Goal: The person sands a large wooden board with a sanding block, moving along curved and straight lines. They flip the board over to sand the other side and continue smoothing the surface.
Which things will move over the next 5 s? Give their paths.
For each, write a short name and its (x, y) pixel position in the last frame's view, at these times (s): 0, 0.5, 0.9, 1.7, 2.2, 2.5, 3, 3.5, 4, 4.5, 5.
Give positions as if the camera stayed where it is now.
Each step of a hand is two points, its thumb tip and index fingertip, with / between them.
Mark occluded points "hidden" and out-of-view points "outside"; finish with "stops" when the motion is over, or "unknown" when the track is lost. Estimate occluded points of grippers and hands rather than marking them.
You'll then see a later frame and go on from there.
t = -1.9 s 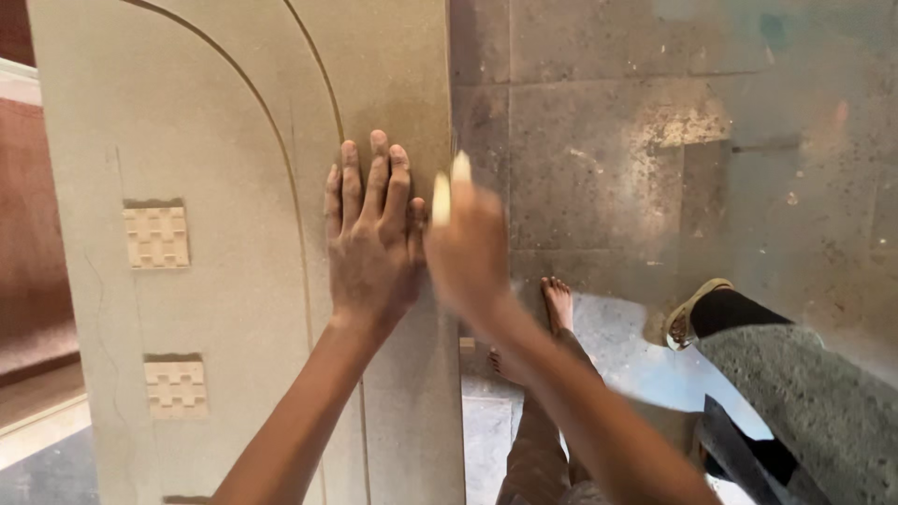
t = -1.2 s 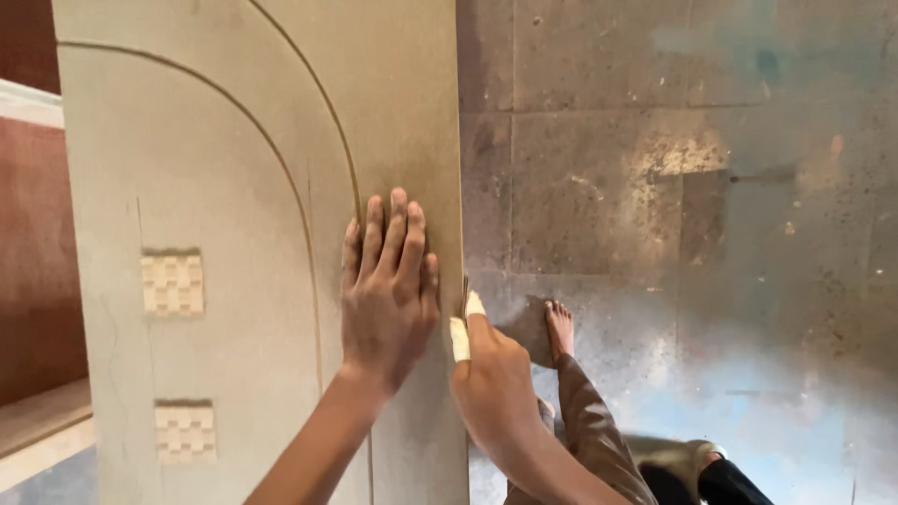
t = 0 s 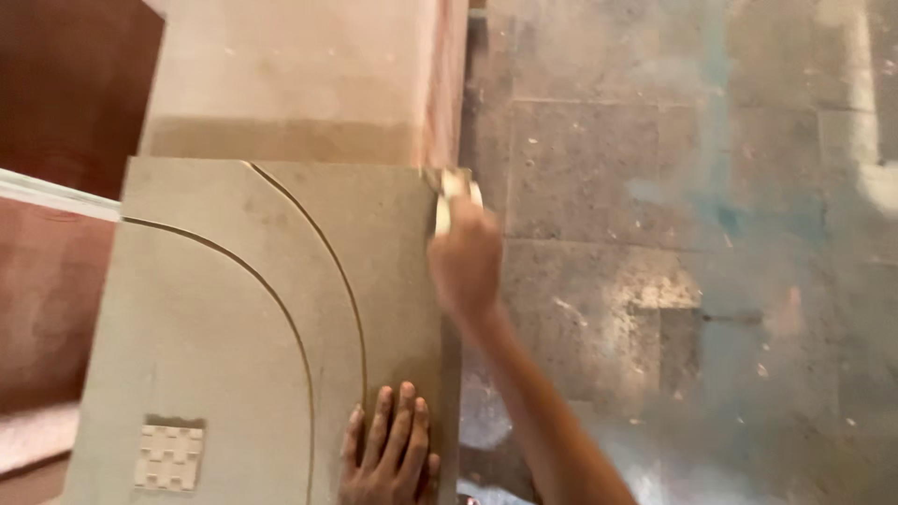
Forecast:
dark brown folded sandpaper block: (442, 185) (481, 189) (466, 268) (463, 426) (481, 391) outside outside outside outside outside outside
left hand: (432, 446)/(418, 399) (431, 446)/(416, 400) (434, 441)/(417, 393) (437, 422)/(417, 370) (440, 411)/(434, 364) (443, 410)/(436, 367) (431, 408)/(413, 359) outside outside outside outside
right hand: (463, 207)/(458, 178) (482, 218)/(475, 202) (464, 278)/(467, 251) (455, 425)/(465, 386) (481, 433)/(475, 416) outside outside outside outside outside outside

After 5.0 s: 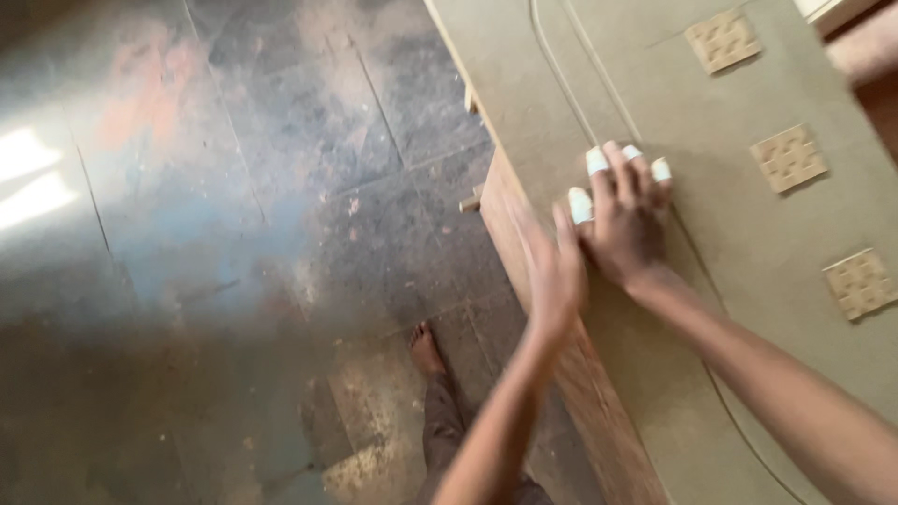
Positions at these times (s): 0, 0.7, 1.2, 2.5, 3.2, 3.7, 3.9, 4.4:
dark brown folded sandpaper block: (558, 306) (541, 249) (514, 231) (535, 193) (531, 169) (509, 120) (512, 104) (489, 39)
left hand: (565, 234)/(518, 217) (568, 241)/(515, 222) (518, 233)/(489, 203) (551, 206)/(518, 166) (554, 186)/(521, 163) (523, 129)/(497, 114) (528, 110)/(488, 83) (503, 57)/(471, 43)
right hand: (573, 194)/(592, 155) (566, 190)/(580, 152) (552, 200)/(566, 164) (610, 271)/(638, 226) (568, 150)/(577, 92) stops

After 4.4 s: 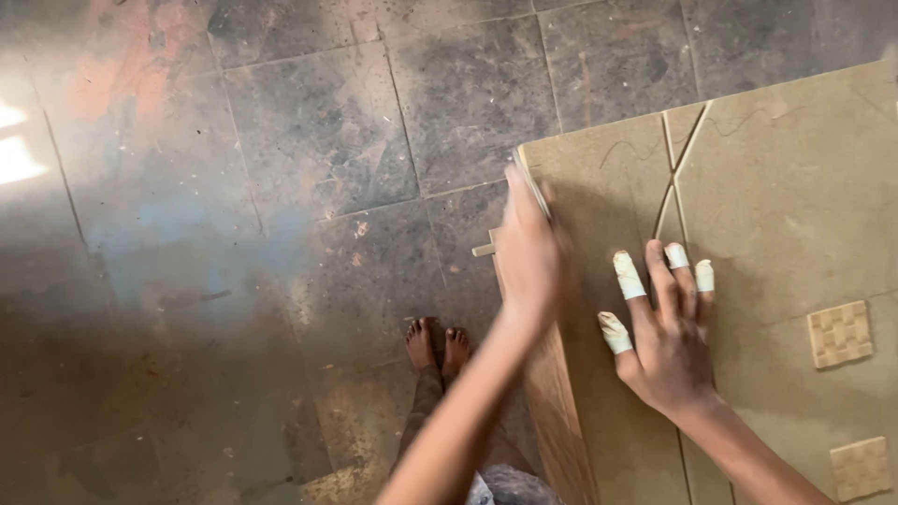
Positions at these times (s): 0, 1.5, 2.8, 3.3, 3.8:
dark brown folded sandpaper block: (533, 185) (553, 245) (571, 378) outside (607, 476)
left hand: (546, 211)/(513, 181) (554, 221)/(519, 182) (577, 364)/(539, 331) outside/(560, 476) (596, 473)/(573, 433)
right hand: (605, 315)/(622, 258) (590, 308)/(622, 239) (581, 302)/(610, 238) (553, 256)/(575, 194) (556, 257)/(570, 195)

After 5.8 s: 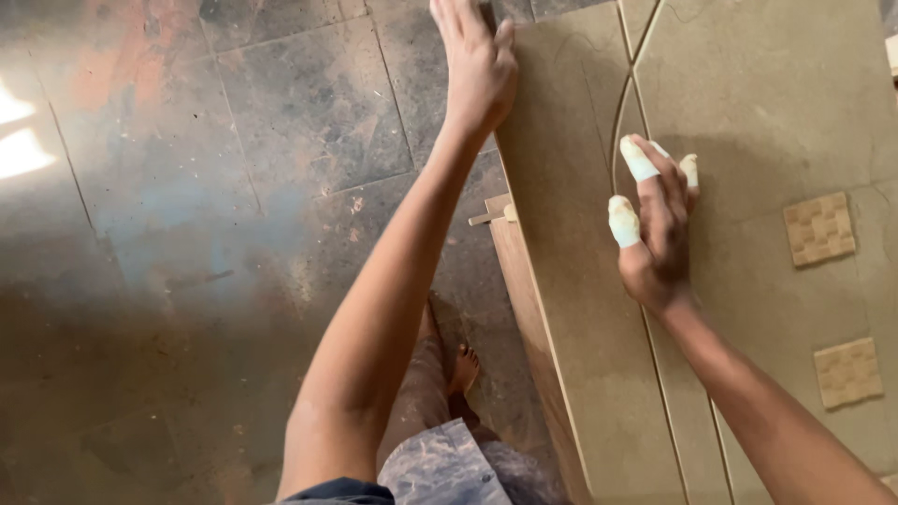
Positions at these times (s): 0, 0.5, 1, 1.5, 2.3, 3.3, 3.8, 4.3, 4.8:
dark brown folded sandpaper block: (487, 20) (560, 394) (490, 422) outside outside outside outside outside outside
left hand: (511, 31)/outside (592, 396)/(543, 332) (494, 415)/(514, 389) (496, 392)/(509, 381) (447, 380)/(461, 366) outside outside outside outside
right hand: (616, 203)/(624, 146) (660, 249)/(683, 201) (456, 454)/(508, 434) outside (532, 481)/(579, 490) outside outside outside outside

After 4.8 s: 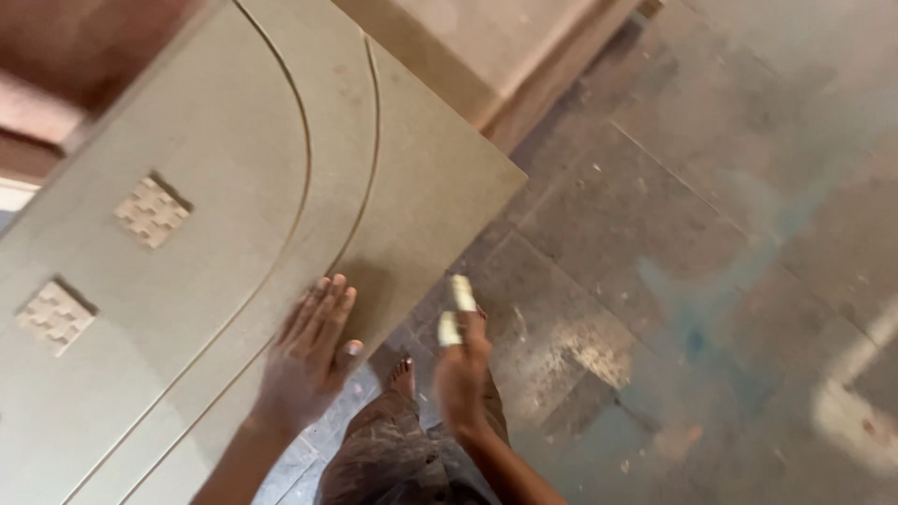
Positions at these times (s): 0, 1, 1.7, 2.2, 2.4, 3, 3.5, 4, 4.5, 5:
large grooved wooden board with three woven squares: (210, 281) (210, 281) (182, 302) (138, 327) (79, 309) (48, 313) (79, 285) (179, 235) (182, 222) (196, 255)
dark brown folded sandpaper block: (457, 302) (420, 313) hidden hidden hidden (352, 499) outside (263, 432) (379, 321) (363, 381)
left hand: (365, 346)/(352, 295) (346, 310)/(377, 292) (333, 380)/(315, 328) (252, 457)/(242, 401) (127, 446)/(113, 380) (206, 397)/(200, 322) (375, 288)/(368, 261) (386, 236)/(359, 258) (385, 227)/(355, 256) (392, 241)/(368, 255)
right hand: (450, 339)/(450, 307) (391, 325)/(416, 310) (515, 124)/(526, 106) (526, 211)/(540, 203) (503, 350)/(513, 342) outside/(368, 486) outside/(348, 496) (306, 384)/(338, 366) (356, 341)/(377, 327) (329, 410)/(365, 382)

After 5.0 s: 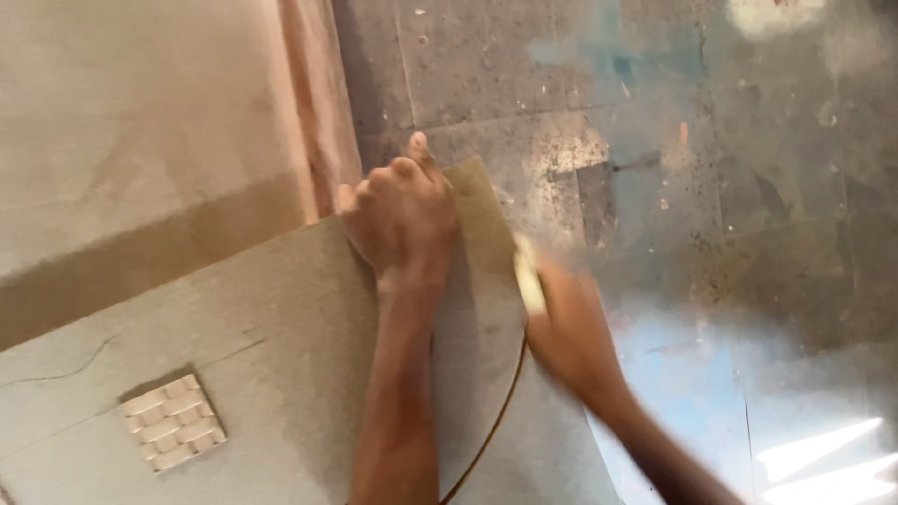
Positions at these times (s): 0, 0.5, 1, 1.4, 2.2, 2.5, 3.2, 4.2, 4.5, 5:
large grooved wooden board with three woven squares: (295, 379) (344, 414) (345, 429) (341, 408) (356, 387) (365, 361) (337, 402) (387, 416) (396, 396) (409, 398)
dark brown folded sandpaper block: (530, 267) (628, 487) (552, 390) outside (602, 466) (594, 465) (574, 416) outside (610, 493) (622, 499)
left hand: (417, 147)/(407, 196) (454, 159)/(425, 189) (433, 161)/(409, 187) (422, 155)/(397, 188) (465, 180)/(411, 193) (483, 189)/(440, 212) (463, 175)/(421, 198) (415, 181)/(398, 203) (441, 183)/(421, 200) (463, 173)/(442, 194)
right hand: (541, 310)/(530, 268) (624, 484)/(584, 425) (588, 458)/(568, 402) outside (593, 447)/(577, 405) (586, 423)/(567, 380) (620, 500)/(597, 448) outside outside/(630, 487) outside/(605, 471)

